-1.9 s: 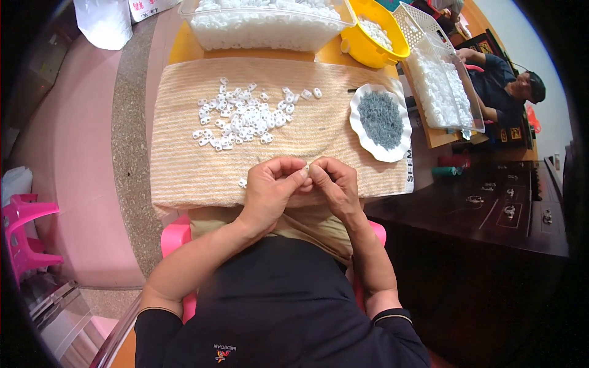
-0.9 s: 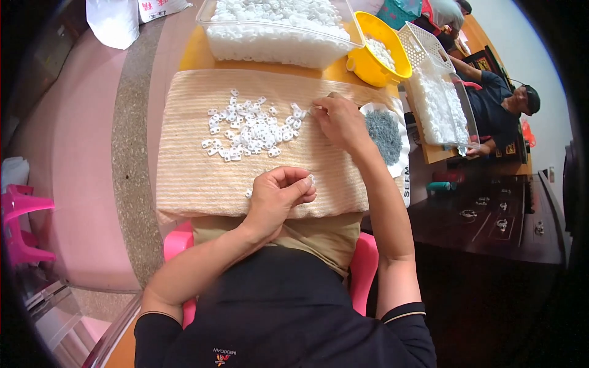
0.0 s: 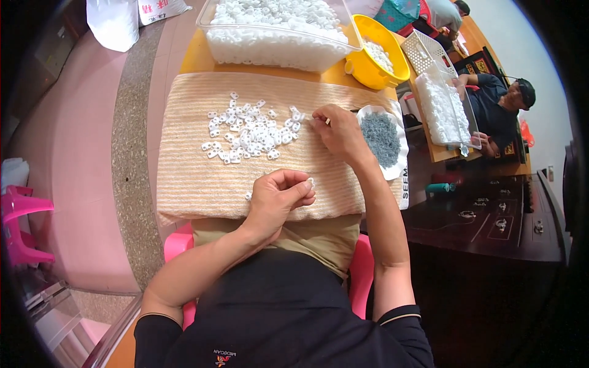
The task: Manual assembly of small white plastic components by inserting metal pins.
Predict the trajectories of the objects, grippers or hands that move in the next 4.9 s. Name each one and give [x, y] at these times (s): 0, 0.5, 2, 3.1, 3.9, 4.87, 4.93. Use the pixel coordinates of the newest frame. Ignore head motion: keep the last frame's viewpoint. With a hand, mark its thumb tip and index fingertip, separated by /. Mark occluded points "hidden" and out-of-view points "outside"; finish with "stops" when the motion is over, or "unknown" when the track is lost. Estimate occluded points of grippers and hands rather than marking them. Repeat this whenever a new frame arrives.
white two-hole plastic housing: [322, 112] [322, 112] [319, 112] hidden [326, 161] [322, 175] [321, 176]
right hand: [319, 121]/[318, 116] [324, 128]/[322, 119] [323, 113]/[322, 108] [328, 117]/[323, 113] [326, 169]/[322, 153] [323, 180]/[317, 166] [321, 181]/[315, 167]

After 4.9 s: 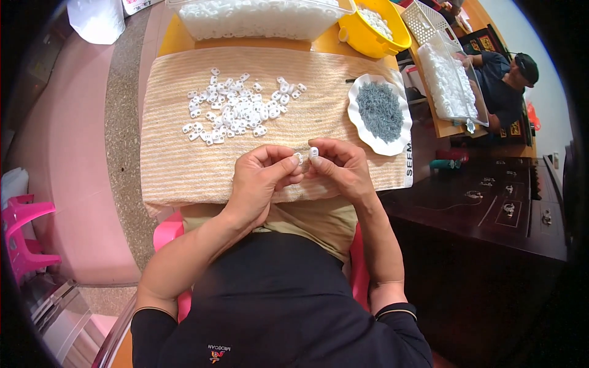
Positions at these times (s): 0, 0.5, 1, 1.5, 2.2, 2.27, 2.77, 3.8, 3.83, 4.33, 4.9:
small white plastic insert: [298, 158] [299, 159] [300, 160] [301, 161] [303, 163] [303, 163] [306, 165] [308, 167] [309, 167] [315, 172] [310, 174]
white two-hole plastic housing: [314, 153] [313, 155] [313, 157] [310, 160] [308, 163] [308, 163] [310, 166] [312, 168] [313, 168] [317, 171] [311, 173]
right hand: [315, 158]/[308, 143] [314, 163]/[308, 146] [315, 164]/[309, 147] [312, 169]/[307, 150] [311, 169]/[304, 152] [311, 170]/[304, 152] [311, 173]/[306, 155] [313, 176]/[310, 159] [313, 176]/[310, 159] [317, 182]/[313, 162] [311, 185]/[307, 165]

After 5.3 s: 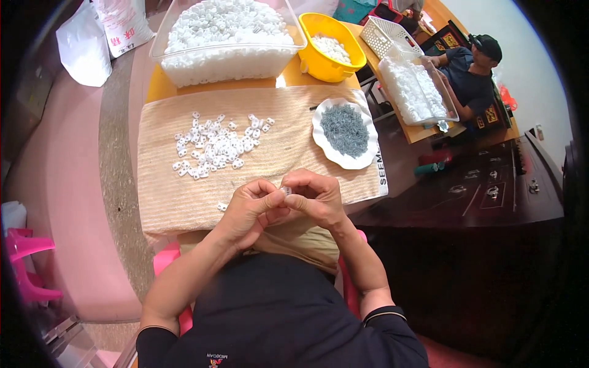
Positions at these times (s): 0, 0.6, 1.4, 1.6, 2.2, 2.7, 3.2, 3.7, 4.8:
white two-hole plastic housing: [287, 190] [316, 167] [347, 141] hidden hidden hidden [379, 53] hidden hidden
left hand: [279, 191]/[278, 193] [278, 186]/[278, 190] [273, 182]/[274, 187] [273, 184]/[273, 187] [273, 186]/[273, 189] [271, 183]/[271, 186] [272, 187]/[271, 190] [270, 183]/[271, 186] [270, 178]/[268, 181]
right hand: [288, 201]/[284, 185] [318, 165]/[315, 157] [338, 142]/[342, 135] [333, 148]/[335, 144] [332, 158]/[332, 153] [353, 125]/[354, 116] [370, 47]/[375, 39] [340, 114]/[340, 107] [293, 149]/[295, 149]

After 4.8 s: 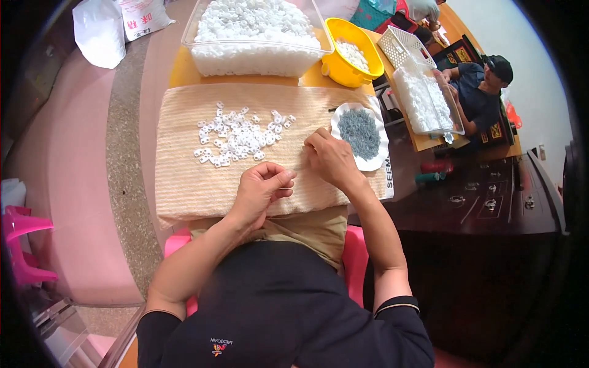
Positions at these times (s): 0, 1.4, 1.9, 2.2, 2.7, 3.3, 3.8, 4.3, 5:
small white plastic insert: hidden hidden [285, 162] [286, 167] hidden hidden [292, 172] stops
left hand: [290, 172]/[288, 175] [282, 166]/[282, 164] [280, 163]/[283, 162] [280, 164]/[281, 162] [289, 170]/[291, 167] [290, 173]/[289, 171] stops
right hand: [311, 147]/[312, 146] [300, 134]/[300, 134] [296, 165]/[289, 160] [303, 163]/[297, 160] [298, 170]/[295, 170] stops

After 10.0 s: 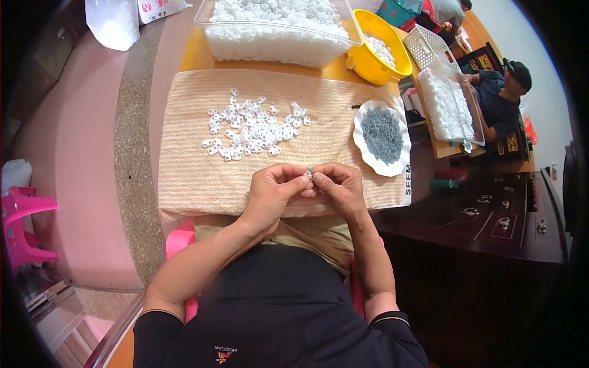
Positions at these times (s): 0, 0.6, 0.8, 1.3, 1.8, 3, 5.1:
small white plastic insert: [308, 175] [301, 163] [300, 162] [298, 162] [298, 161] [301, 169] [305, 173]
white two-hole plastic housing: [296, 122] hidden hidden hidden [312, 150] [314, 163] [311, 171]
left hand: [306, 177]/[307, 173] [297, 165]/[297, 161] [296, 165]/[297, 159] [296, 164]/[295, 158] [295, 164]/[294, 158] [298, 170]/[298, 164] [303, 175]/[303, 171]
right hand: [315, 176]/[311, 174] [306, 126]/[307, 121] [300, 125]/[304, 119] [299, 131]/[300, 124] [318, 152]/[316, 146] [316, 171]/[310, 156] [316, 179]/[307, 165]

